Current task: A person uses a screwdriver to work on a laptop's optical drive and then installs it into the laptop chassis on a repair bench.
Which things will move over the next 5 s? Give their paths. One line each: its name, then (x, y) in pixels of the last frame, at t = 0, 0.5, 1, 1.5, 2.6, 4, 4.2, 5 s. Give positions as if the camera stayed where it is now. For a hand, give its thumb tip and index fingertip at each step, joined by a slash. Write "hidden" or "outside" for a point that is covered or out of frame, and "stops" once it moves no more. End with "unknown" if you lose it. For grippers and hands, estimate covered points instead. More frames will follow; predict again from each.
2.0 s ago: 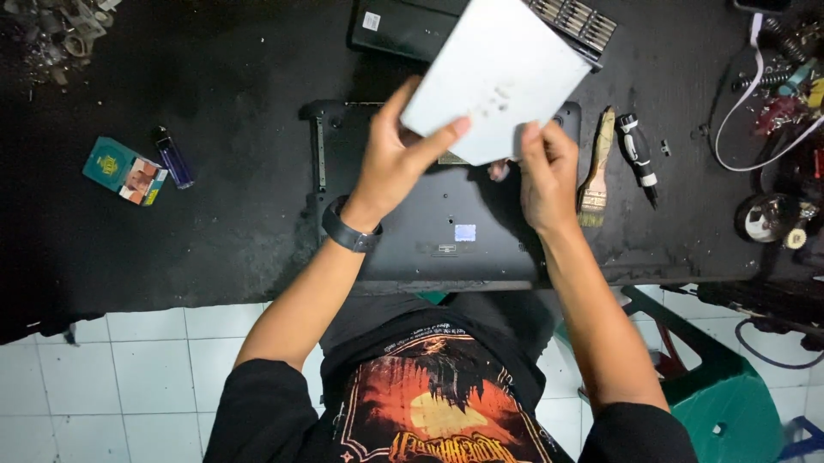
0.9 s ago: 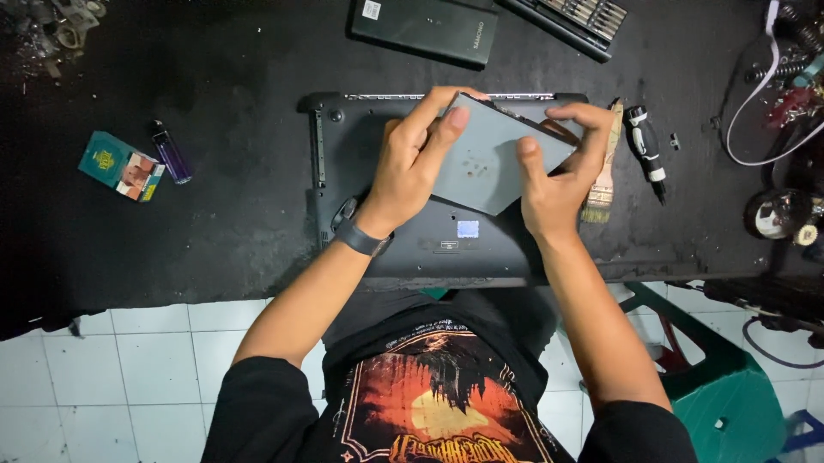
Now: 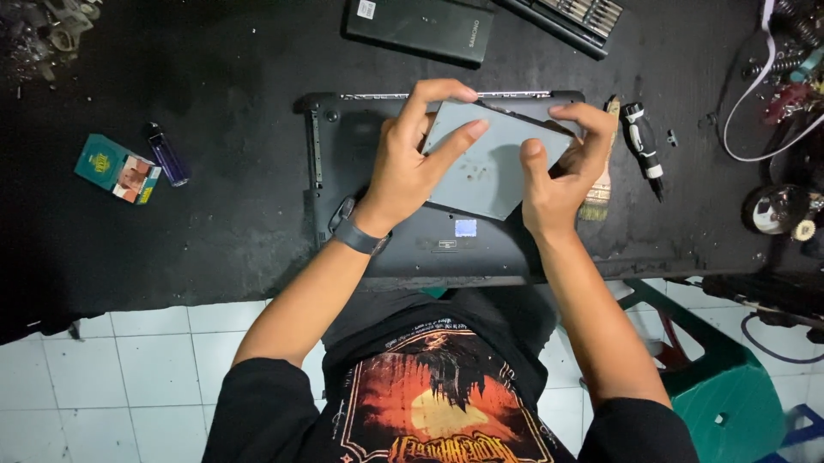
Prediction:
silver optical drive: (492, 161) (487, 158) (484, 134) (513, 103) (464, 121) (465, 124) (464, 124) (443, 98)
left hand: (479, 128)/(469, 100) (476, 125)/(463, 98) (475, 118)/(447, 74) (492, 150)/(471, 68) (501, 187)/(443, 40) (494, 186)/(446, 44) (492, 181)/(444, 44) (409, 95)/(445, 80)
right hand: (536, 142)/(558, 115) (529, 131)/(538, 122) (530, 130)/(542, 109) (496, 140)/(525, 133) (459, 154)/(476, 135) (463, 152)/(477, 139) (457, 154)/(475, 136) (503, 161)/(504, 116)

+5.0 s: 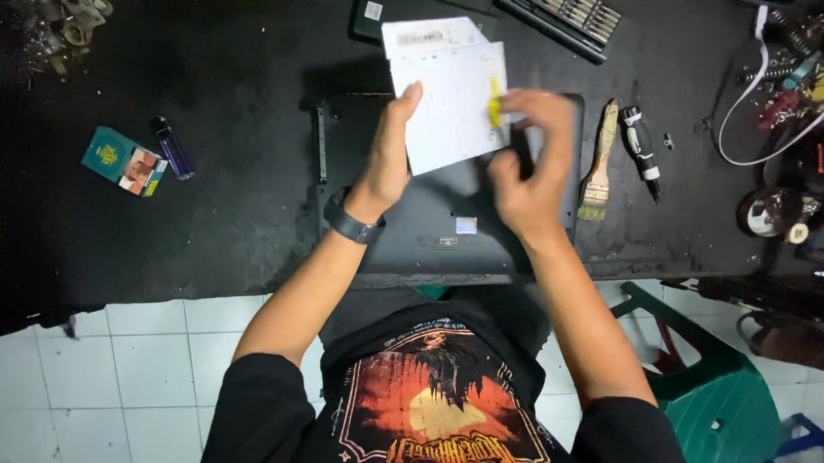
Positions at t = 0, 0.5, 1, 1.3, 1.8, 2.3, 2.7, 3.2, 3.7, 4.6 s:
silver optical drive: (447, 95) (501, 128) (508, 141) (511, 138) (510, 137) (474, 111) (503, 139) (521, 134) (517, 133) (515, 138)
left hand: (414, 91)/(449, 78) (484, 129)/(490, 109) (489, 136)/(498, 128) (485, 131)/(507, 125) (481, 129)/(502, 124) (410, 80)/(433, 83) (479, 160)/(491, 115) (486, 132)/(482, 126) (493, 141)/(477, 132) (499, 150)/(487, 129)
right hand: (505, 154)/(506, 112) (529, 136)/(545, 126) (540, 149)/(538, 137) (548, 151)/(539, 133) (550, 148)/(539, 133) (539, 142)/(535, 136) (554, 160)/(547, 141) (547, 137)/(576, 138) (542, 131)/(567, 141) (524, 134)/(556, 141)

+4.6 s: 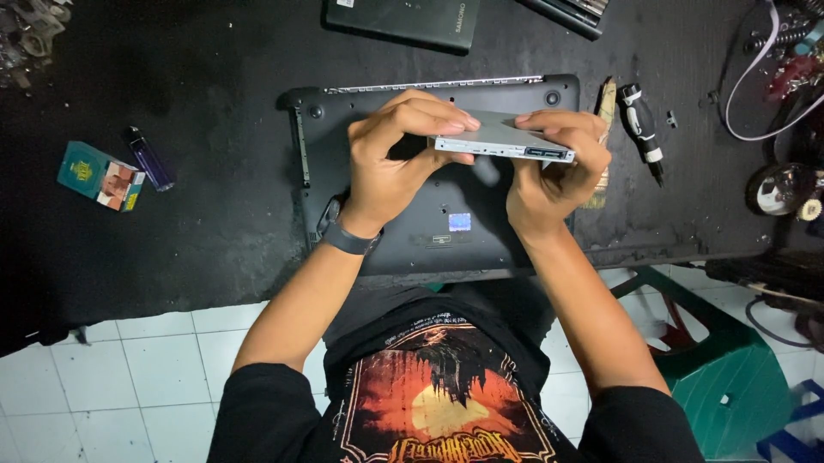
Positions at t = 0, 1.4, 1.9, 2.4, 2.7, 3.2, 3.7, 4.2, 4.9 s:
silver optical drive: (500, 136) (458, 138) (420, 125) (451, 134) (488, 158) (508, 164) (506, 192) (509, 196) (510, 201)
small metal bracket: (671, 120) (671, 120) (671, 120) (671, 120) (673, 122) (634, 123) (518, 190) (509, 194) (509, 199)
left hand: (482, 152)/(467, 131) (427, 115)/(415, 96) (361, 81)/(365, 97) (416, 98)/(400, 103) (474, 155)/(460, 134) (497, 178)/(492, 152) (508, 204)/(499, 181) (511, 201)/(500, 189) (514, 209)/(503, 189)
right hand: (510, 131)/(545, 136) (604, 161)/(567, 131) outside (676, 123)/(690, 125) (672, 123)/(686, 129) (635, 146)/(635, 113) (525, 190)/(521, 181) (516, 194)/(522, 188) (517, 204)/(522, 192)

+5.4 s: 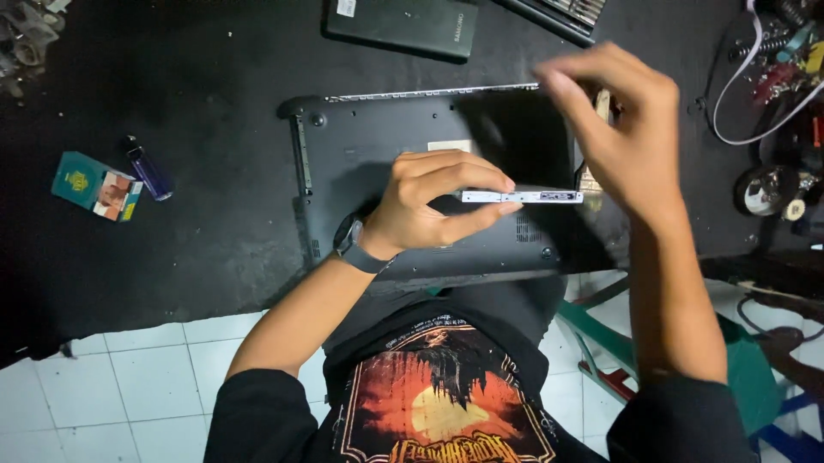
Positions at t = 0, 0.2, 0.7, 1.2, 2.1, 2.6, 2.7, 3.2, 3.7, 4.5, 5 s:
silver optical drive: (518, 197) (514, 197) (507, 193) (505, 193) (509, 186) stops
small metal bracket: (512, 197) (507, 198) (495, 192) (492, 193) (507, 183) stops
tiny screw: hidden hidden hidden hidden (596, 152) (517, 185) (515, 183) stops
left hand: (516, 203)/(507, 191) (513, 205)/(502, 192) (504, 201)/(501, 187) (502, 201)/(498, 185) (512, 189)/(501, 182) (511, 194)/(501, 184) (510, 194)/(501, 182) (511, 193)/(500, 180) (509, 190)/(495, 181) stops
right hand: (546, 74)/(535, 73) (445, 36)/(441, 26) (398, 15)/(401, 10) outside (597, 148)/(607, 147) (520, 195)/(525, 184) (519, 191)/(524, 180) (522, 193)/(521, 181) (520, 179)/(518, 185) (547, 179)/(517, 186) (548, 184)/(522, 191)

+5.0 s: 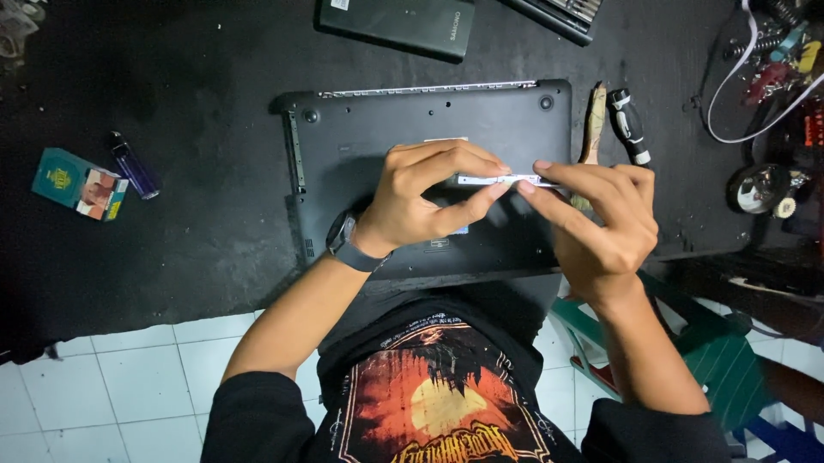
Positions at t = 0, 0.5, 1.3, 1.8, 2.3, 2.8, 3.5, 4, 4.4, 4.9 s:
black and white screwdriver: (630, 130) (630, 130) (630, 130) (630, 130) (630, 130) (630, 130) (631, 131) (665, 109) (667, 180) (648, 181)
right hand: (548, 183)/(522, 189) (546, 182)/(531, 185) (559, 184)/(529, 180) (560, 188)/(527, 181) (563, 190)/(527, 188) (559, 184)/(541, 189) (629, 139)/(653, 122) (650, 122)/(722, 75) (638, 156)/(767, 126) (662, 181)/(781, 166)

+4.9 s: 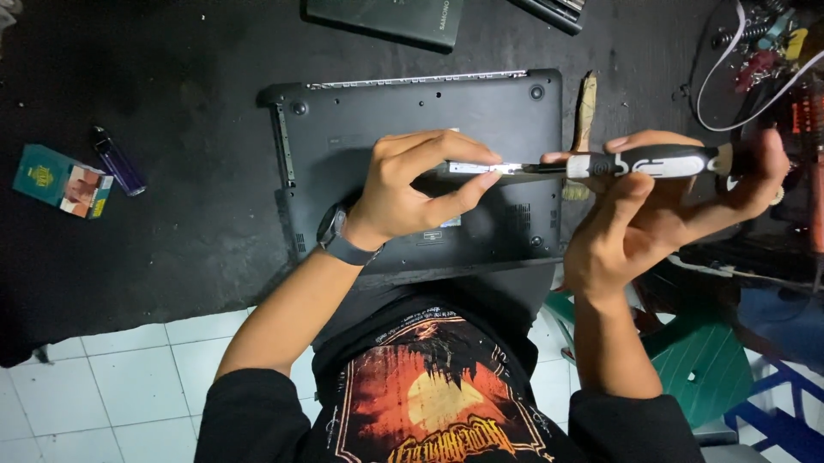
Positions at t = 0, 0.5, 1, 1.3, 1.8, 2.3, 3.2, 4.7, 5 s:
black and white screwdriver: (637, 163) (635, 164) (614, 171) (587, 178) (586, 177) (584, 166) stops
right hand: (652, 166)/(769, 147) (642, 170)/(758, 160) (596, 194)/(711, 149) (554, 188)/(659, 180) (569, 188)/(653, 164) (528, 214)/(648, 147) (530, 186)/(645, 131) (569, 167)/(659, 136) (554, 172)/(645, 142)

